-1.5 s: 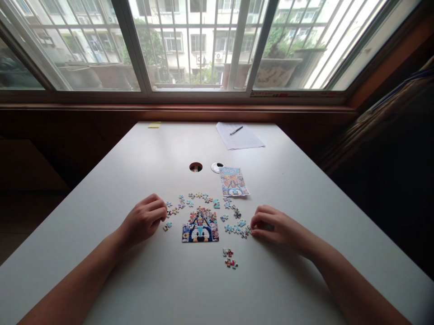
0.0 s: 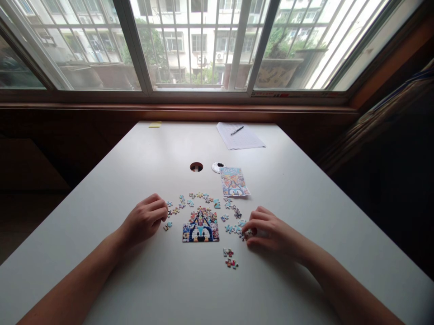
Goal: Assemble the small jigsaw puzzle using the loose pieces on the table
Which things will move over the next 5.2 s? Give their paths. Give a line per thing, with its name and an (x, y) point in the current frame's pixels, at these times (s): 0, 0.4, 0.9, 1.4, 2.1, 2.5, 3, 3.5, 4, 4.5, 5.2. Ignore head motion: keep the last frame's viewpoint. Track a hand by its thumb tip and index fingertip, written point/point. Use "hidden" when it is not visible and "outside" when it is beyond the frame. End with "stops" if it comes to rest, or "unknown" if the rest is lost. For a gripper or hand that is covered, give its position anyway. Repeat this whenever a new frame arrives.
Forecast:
left hand: (160, 211)/(161, 223) (160, 212)/(161, 223) (161, 212)/(162, 224) (161, 212)/(162, 224) (160, 211)/(162, 223) (159, 210)/(161, 221) (153, 204)/(154, 213) (151, 203)/(153, 212) (151, 204)/(153, 213) (151, 204)/(153, 214) (156, 205)/(157, 214)

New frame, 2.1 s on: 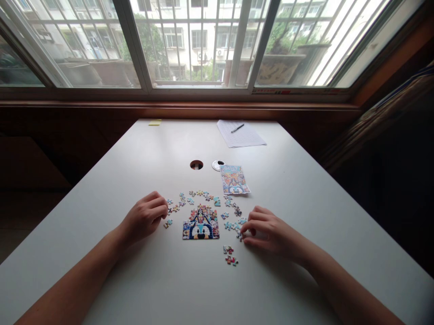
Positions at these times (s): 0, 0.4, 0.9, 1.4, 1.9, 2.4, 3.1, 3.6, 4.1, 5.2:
left hand: (160, 209)/(162, 221) (159, 207)/(161, 219) (153, 202)/(154, 211) (151, 201)/(153, 210) (151, 201)/(153, 211) (151, 202)/(153, 211) (156, 203)/(157, 212) (168, 219)/(181, 220) (171, 231)/(191, 233) (171, 235)/(192, 240)
right hand: (245, 240)/(243, 237) (245, 240)/(243, 237) (246, 238)/(244, 235) (247, 238)/(244, 235) (246, 237)/(244, 235) (247, 237)/(244, 235) (247, 237)/(244, 235) (246, 238)/(243, 235) (243, 220)/(237, 220) (238, 204)/(230, 199)

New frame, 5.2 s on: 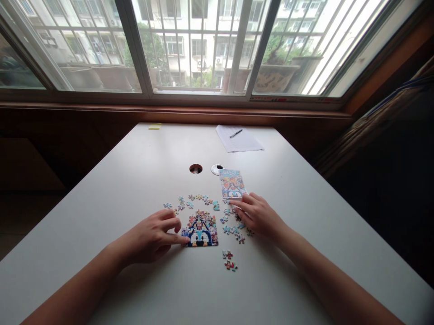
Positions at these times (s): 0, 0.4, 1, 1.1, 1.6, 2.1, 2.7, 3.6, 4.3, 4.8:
left hand: (170, 239)/(192, 244) (171, 238)/(192, 244) (172, 238)/(191, 245) (172, 238)/(191, 245) (172, 239)/(192, 244) (172, 239)/(190, 244) (172, 239)/(191, 244) (174, 239)/(192, 244) (169, 236)/(190, 237) (166, 218)/(164, 226)
right hand: (237, 208)/(230, 203) (240, 210)/(231, 205) (245, 220)/(241, 220) (246, 221)/(242, 221) (246, 220)/(242, 221) (246, 221)/(240, 220) (245, 223)/(239, 222) (245, 223)/(238, 219) (247, 222)/(241, 218) (249, 220)/(244, 217)

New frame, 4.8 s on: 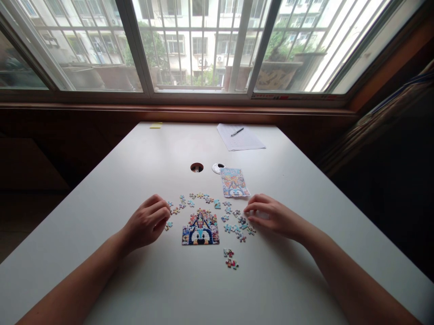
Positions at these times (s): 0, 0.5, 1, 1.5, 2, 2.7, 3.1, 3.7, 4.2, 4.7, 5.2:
left hand: (167, 216)/(165, 224) (164, 210)/(161, 222) (160, 206)/(157, 218) (157, 204)/(156, 217) (154, 203)/(155, 215) stops
right hand: (250, 219)/(245, 215) (250, 218)/(245, 216) (251, 217)/(245, 216) (251, 218)/(245, 216) (251, 217)/(249, 219) (238, 254)/(232, 250) (236, 253)/(232, 254) (234, 256)/(229, 254) (235, 251)/(231, 252) (234, 248)/(230, 249) (236, 247)/(230, 247)

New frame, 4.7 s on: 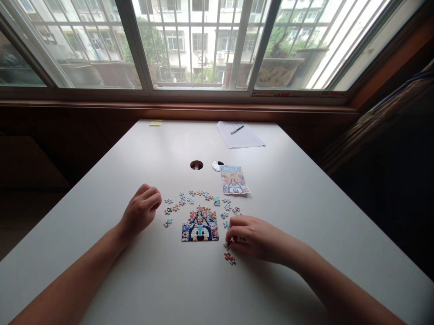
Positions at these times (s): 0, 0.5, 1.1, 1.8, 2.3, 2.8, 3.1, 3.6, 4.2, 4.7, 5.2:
left hand: (153, 198)/(154, 210) (153, 198)/(154, 210) (152, 197)/(153, 209) (153, 198)/(158, 205) (159, 199)/(167, 199) (162, 199)/(168, 199) (162, 199)/(167, 200) (163, 202)/(168, 202) (166, 212)/(172, 210) (167, 212)/(170, 211) (165, 214)/(173, 210)

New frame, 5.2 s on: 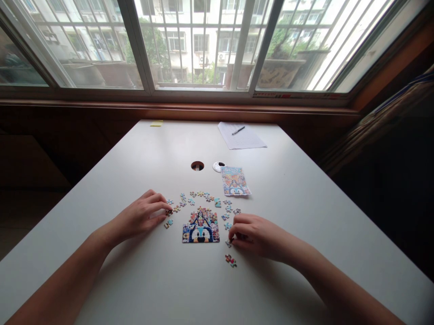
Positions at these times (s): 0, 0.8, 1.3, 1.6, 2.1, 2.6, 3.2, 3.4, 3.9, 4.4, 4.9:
orange and black puzzle piece: (170, 212) (171, 214) (171, 215) (172, 214) (173, 215) (175, 215) (181, 217) (181, 218) (183, 218) stops
left hand: (165, 215)/(174, 211) (169, 215)/(174, 215) (168, 213)/(172, 213) (168, 215)/(175, 213) (169, 216)/(175, 214) (172, 216)/(176, 214) (179, 218)/(182, 215) (178, 216)/(182, 215) (179, 219)/(180, 218) (181, 220)/(183, 218) (183, 219)/(183, 219)

